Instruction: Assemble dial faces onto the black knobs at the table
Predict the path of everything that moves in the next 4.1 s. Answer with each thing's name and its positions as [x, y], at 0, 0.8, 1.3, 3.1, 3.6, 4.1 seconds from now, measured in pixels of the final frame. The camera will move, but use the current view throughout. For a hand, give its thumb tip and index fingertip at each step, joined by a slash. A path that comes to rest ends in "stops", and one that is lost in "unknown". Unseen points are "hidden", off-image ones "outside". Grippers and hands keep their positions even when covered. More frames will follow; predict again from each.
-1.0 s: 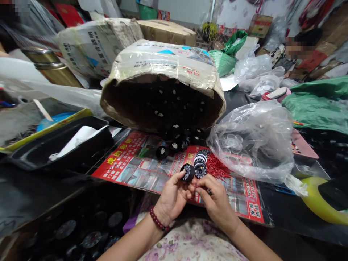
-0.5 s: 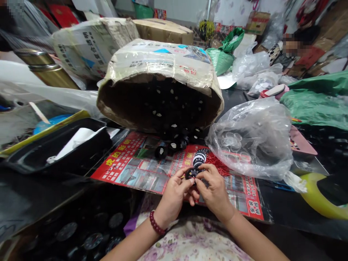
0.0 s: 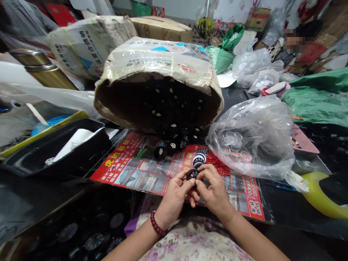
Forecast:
round black knob: [160, 152] [160, 152] [160, 152] [160, 152] [161, 158] [180, 171]
left hand: [197, 180]/[196, 172] [197, 171]/[196, 168] [194, 171]/[196, 171] unknown
right hand: [199, 179]/[198, 182] [199, 175]/[198, 170] [222, 165]/[216, 164] [199, 175]/[199, 168] [208, 169]/[204, 166] [209, 165]/[203, 161]

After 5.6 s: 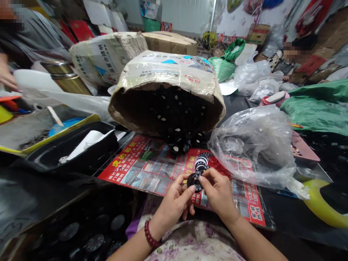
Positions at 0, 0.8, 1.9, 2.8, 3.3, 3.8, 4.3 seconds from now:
round black knob: [192, 182] [191, 182] [185, 176] [194, 180] stops
black dial face with white numbers: [196, 182] [192, 180] [186, 176] [195, 179] stops
left hand: [197, 184]/[194, 179] [196, 185]/[195, 179] [185, 174]/[189, 178] [198, 184]/[197, 173] [195, 179]/[190, 173] unknown
right hand: [200, 176]/[202, 183] [199, 181]/[199, 174] [193, 188]/[196, 190] [201, 182]/[200, 185] [279, 148]/[276, 148] [271, 160]/[266, 160] [227, 179]/[224, 182]

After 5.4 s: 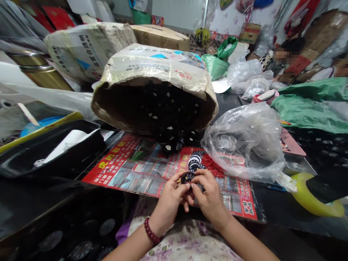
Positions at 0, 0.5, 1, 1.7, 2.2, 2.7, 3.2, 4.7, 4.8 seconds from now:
round black knob: [188, 178] [190, 179] [190, 177] [190, 177] [192, 182] [197, 189] [201, 192] [197, 198] [197, 199]
black dial face with white numbers: [189, 177] [191, 178] [191, 176] [191, 177] [193, 182] [197, 188] [201, 192] [197, 198] [197, 199]
clear plastic dial cover: hidden hidden hidden hidden hidden [197, 187] [202, 192] [197, 198] [197, 199]
left hand: [192, 183]/[190, 172] [192, 181]/[192, 173] [191, 179]/[191, 173] [196, 177]/[192, 172] [198, 181]/[195, 177] [205, 191]/[204, 185] [204, 187]/[204, 190] [203, 201]/[204, 192] [202, 204]/[204, 193]
right hand: [195, 183]/[191, 185] [193, 183]/[197, 173] [192, 181]/[195, 174] [241, 156]/[237, 151] [236, 184]/[234, 174] [204, 186]/[202, 186] [203, 185]/[202, 187] [201, 197]/[198, 192] [201, 199]/[199, 194]

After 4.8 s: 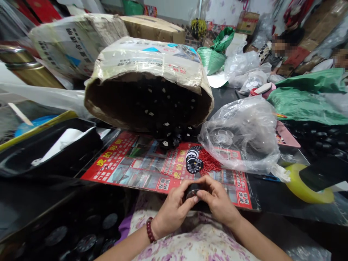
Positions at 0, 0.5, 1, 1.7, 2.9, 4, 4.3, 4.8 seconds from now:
round black knob: hidden hidden [163, 144] [171, 162] [183, 173] [181, 171] [183, 168] [186, 169]
black dial face with white numbers: [193, 166] [193, 166] [193, 166] [187, 178] [186, 171] [182, 171] [184, 168] [185, 169]
left hand: [198, 196]/[200, 186] [191, 197]/[197, 185] [137, 176]/[138, 175] [171, 157]/[171, 158] [187, 175]/[184, 171] [182, 170]/[181, 166] [185, 168]/[188, 167] [184, 169]/[189, 172]
right hand: [197, 192]/[195, 187] [185, 195]/[185, 190] [194, 169]/[197, 167] [192, 176]/[183, 172] [188, 170]/[188, 169] [209, 174]/[207, 177] [209, 172]/[208, 176] [192, 181]/[194, 182]

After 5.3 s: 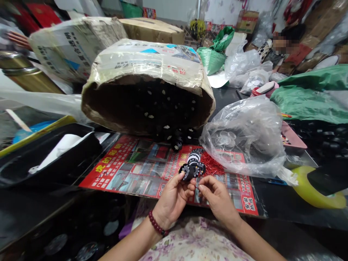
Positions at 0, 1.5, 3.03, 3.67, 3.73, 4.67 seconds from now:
round black knob: [186, 173] [193, 179] [188, 177] [197, 187] [198, 189] hidden
black dial face with white numbers: [185, 172] [193, 178] [189, 176] [197, 187] [198, 189] hidden
clear plastic dial cover: hidden hidden [226, 176] [198, 188] [199, 189] hidden
left hand: [185, 173]/[189, 175] [196, 181]/[196, 173] [195, 175]/[192, 173] [201, 186]/[201, 180] [201, 188]/[202, 181] unknown
right hand: [198, 185]/[199, 187] [195, 182]/[199, 169] [226, 172]/[224, 166] [202, 183]/[197, 176] [203, 183]/[197, 179] [198, 173]/[198, 172]

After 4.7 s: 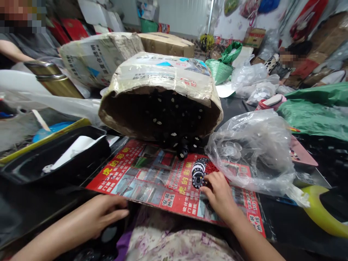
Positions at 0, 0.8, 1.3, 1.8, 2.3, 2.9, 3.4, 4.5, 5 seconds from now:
round black knob: [182, 154] [179, 147] [189, 189] [191, 187] [192, 188] [188, 188] [194, 204] [193, 185] [198, 187]
black dial face with white numbers: [198, 181] [202, 186] [193, 190] [196, 189] [196, 188] [190, 187] [194, 204] [194, 185] [198, 186]
right hand: [204, 185]/[203, 184] [207, 186]/[195, 179] [197, 186]/[198, 185] [199, 186]/[198, 187] [200, 183]/[201, 188] [195, 187]/[194, 186] [202, 208]/[195, 196] [205, 194]/[205, 199] [204, 191]/[201, 196]

